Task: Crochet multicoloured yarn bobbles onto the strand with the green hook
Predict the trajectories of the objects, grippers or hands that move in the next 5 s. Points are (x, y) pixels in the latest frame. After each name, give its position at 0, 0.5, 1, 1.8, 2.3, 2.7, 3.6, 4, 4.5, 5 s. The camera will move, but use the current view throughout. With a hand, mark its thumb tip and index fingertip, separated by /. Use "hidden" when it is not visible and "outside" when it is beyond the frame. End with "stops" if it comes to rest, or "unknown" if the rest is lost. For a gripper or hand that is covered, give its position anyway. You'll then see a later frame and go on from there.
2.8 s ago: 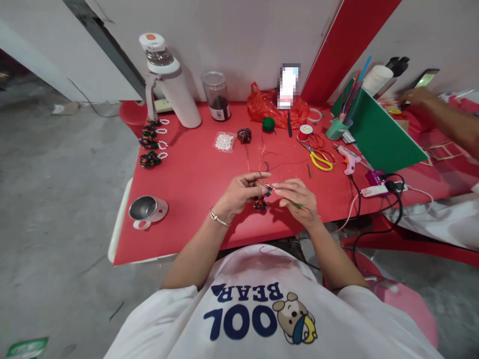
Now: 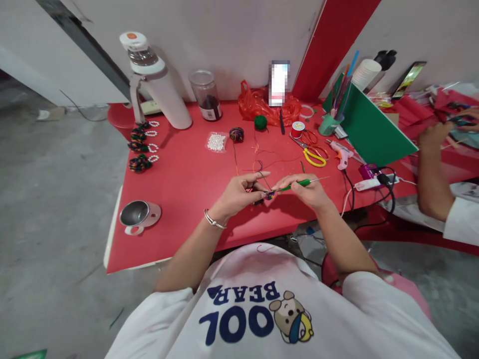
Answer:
green crochet hook: (298, 184) (299, 190) (291, 205) (284, 205) (296, 201) (308, 187) (302, 195) (310, 187) (288, 183) (288, 183)
left hand: (269, 195)/(270, 173) (267, 191)/(265, 172) (269, 191)/(269, 175) (273, 188)/(270, 171) (265, 197)/(270, 183) (264, 199)/(272, 188) (263, 198)/(270, 181) (262, 200)/(271, 189) (270, 190)/(269, 173) (265, 192)/(267, 175)
right hand: (290, 186)/(281, 188) (282, 193)/(273, 193) (272, 207)/(268, 200) (273, 198)/(268, 188) (279, 204)/(273, 194) (293, 191)/(284, 192) (286, 201)/(279, 193) (295, 196)/(286, 194) (285, 182)/(278, 179) (280, 182)/(275, 179)

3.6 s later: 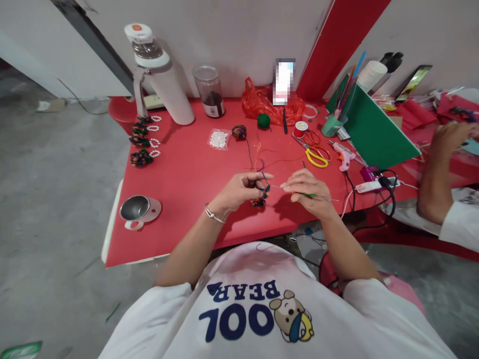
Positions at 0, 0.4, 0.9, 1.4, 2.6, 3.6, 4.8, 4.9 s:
green crochet hook: (305, 194) (313, 187) (291, 182) (291, 182) (284, 190) (280, 197) stops
multicoloured crocheted bobble strand: (261, 197) (262, 200) (266, 191) (264, 190) (252, 190) (248, 193) (250, 191) (249, 189)
left hand: (265, 197)/(273, 180) (264, 198)/(274, 188) (272, 189)/(271, 172) (267, 190)/(270, 174) (259, 183)/(260, 170) (255, 185)/(258, 174) (255, 176)/(255, 172) (254, 175)/(254, 171)
right hand: (288, 200)/(282, 192) (298, 196)/(289, 193) (287, 181)/(281, 178) (283, 181)/(278, 179) (271, 188)/(263, 185) (265, 201)/(258, 192) (265, 193)/(259, 188) (265, 193)/(259, 189)

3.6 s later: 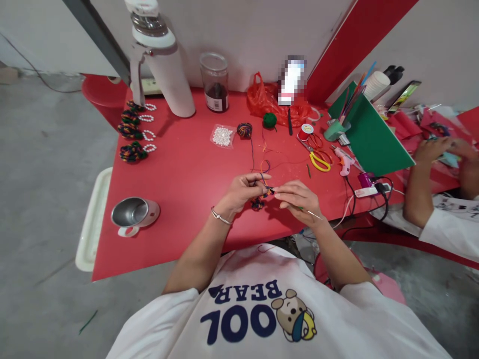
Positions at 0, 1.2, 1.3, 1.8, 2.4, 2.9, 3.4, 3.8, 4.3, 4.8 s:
green crochet hook: (296, 204) (293, 205) (293, 204) (297, 198) (299, 200) (300, 201) (300, 201) (298, 196) (302, 191) (293, 203)
left hand: (270, 191)/(270, 178) (269, 181)/(267, 176) (268, 179)/(266, 174) (271, 189)/(270, 174) (272, 190)/(271, 175) (272, 187)/(269, 175) (274, 188)/(270, 176) (274, 190)/(269, 170) (270, 195)/(271, 177) (269, 192)/(268, 174)
right hand: (279, 207)/(274, 199) (279, 199)/(274, 193) (279, 199)/(273, 194) (289, 195)/(281, 191) (290, 198)/(280, 195) (290, 197)/(280, 196) (290, 198)/(280, 196) (290, 192)/(281, 192) (292, 190)/(285, 194) (281, 200)/(274, 200)

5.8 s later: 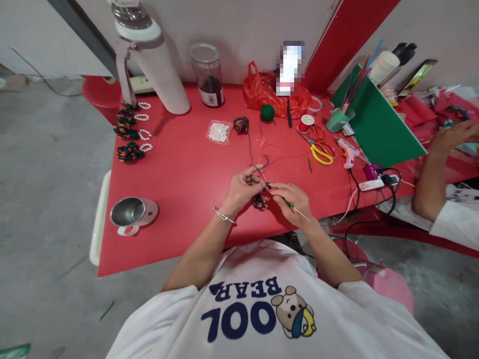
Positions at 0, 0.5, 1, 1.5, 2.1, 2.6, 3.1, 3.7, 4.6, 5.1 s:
green crochet hook: (286, 201) (290, 204) (300, 197) (299, 198) (294, 199) (308, 214) (322, 209) (322, 207) (322, 203) (303, 215)
multicoloured crocheted bobble strand: (261, 197) (259, 200) (261, 203) (262, 199) (268, 185) (279, 188) (285, 190) (288, 191) (279, 195) (284, 200)
left hand: (268, 186)/(265, 167) (268, 188)/(268, 171) (269, 193)/(270, 178) (270, 188)/(269, 173) (271, 181)/(269, 165) (283, 184)/(277, 164) (288, 187)/(284, 166) (291, 189)/(282, 164) (287, 192)/(280, 167) (291, 188)/(277, 165)
right hand: (275, 198)/(268, 194) (275, 204)/(270, 198) (288, 196)/(281, 198) (287, 197)/(279, 197) (278, 198)/(276, 187) (288, 202)/(286, 196) (306, 201)/(297, 196) (306, 198)/(299, 192) (302, 199)/(295, 198) (288, 202)/(287, 196)

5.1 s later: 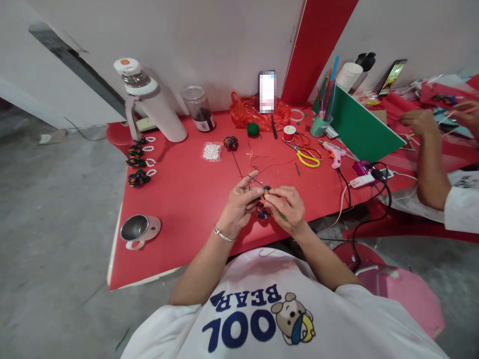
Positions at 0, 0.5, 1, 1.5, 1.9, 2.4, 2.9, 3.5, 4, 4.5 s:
green crochet hook: (281, 213) (291, 207) (298, 195) (293, 197) (292, 197) (291, 198) (291, 197) (291, 195) (291, 195) (295, 201)
multicoloured crocheted bobble strand: (263, 202) (254, 205) (259, 208) (263, 200) (262, 201) (260, 200) (259, 205) (260, 214) (266, 210) (264, 217)
left hand: (265, 190)/(258, 172) (263, 196)/(257, 174) (266, 201)/(267, 178) (267, 195)/(263, 175) (266, 195)/(263, 175) (265, 196)/(261, 174) (265, 200)/(264, 177) (268, 209)/(271, 185) (271, 210)/(270, 181) (270, 217)/(274, 185)
right hand: (268, 204)/(263, 198) (272, 208)/(266, 205) (285, 197)/(278, 199) (278, 196)/(272, 194) (277, 195)/(270, 193) (276, 197)/(272, 193) (278, 201)/(272, 195) (288, 197)/(279, 199) (287, 192)/(279, 196) (288, 205)/(281, 205)

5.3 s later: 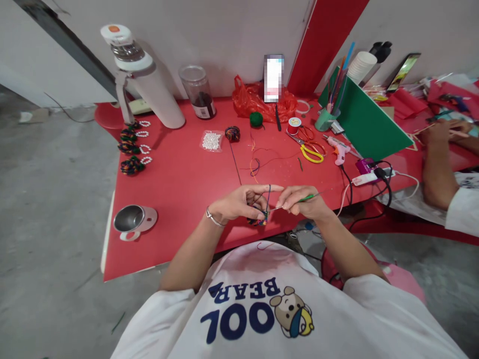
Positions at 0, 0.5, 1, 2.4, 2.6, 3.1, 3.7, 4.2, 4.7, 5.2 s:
green crochet hook: (301, 199) (301, 207) (294, 193) (280, 183) (280, 188) (286, 184) (292, 187) (293, 187) (292, 189) (290, 190)
multicoloured crocheted bobble strand: (257, 216) (255, 214) (254, 208) (257, 187) (257, 186) (265, 188) stops
left hand: (266, 221)/(281, 190) (258, 212)/(280, 187) (258, 210)/(277, 186) (264, 190)/(262, 167) (264, 190)/(261, 167) (263, 188)/(263, 168) (262, 185)/(260, 168) (262, 186)/(260, 167) (262, 186)/(260, 166) (264, 188)/(258, 163)
right hand: (292, 215)/(284, 209) (287, 214)/(278, 212) (282, 195)/(276, 196) (277, 177)/(273, 179) (271, 182)/(267, 180) (276, 179)/(274, 179) (278, 184)/(276, 184) (278, 183)/(275, 183) (277, 184)/(272, 184) (275, 185)/(270, 185)

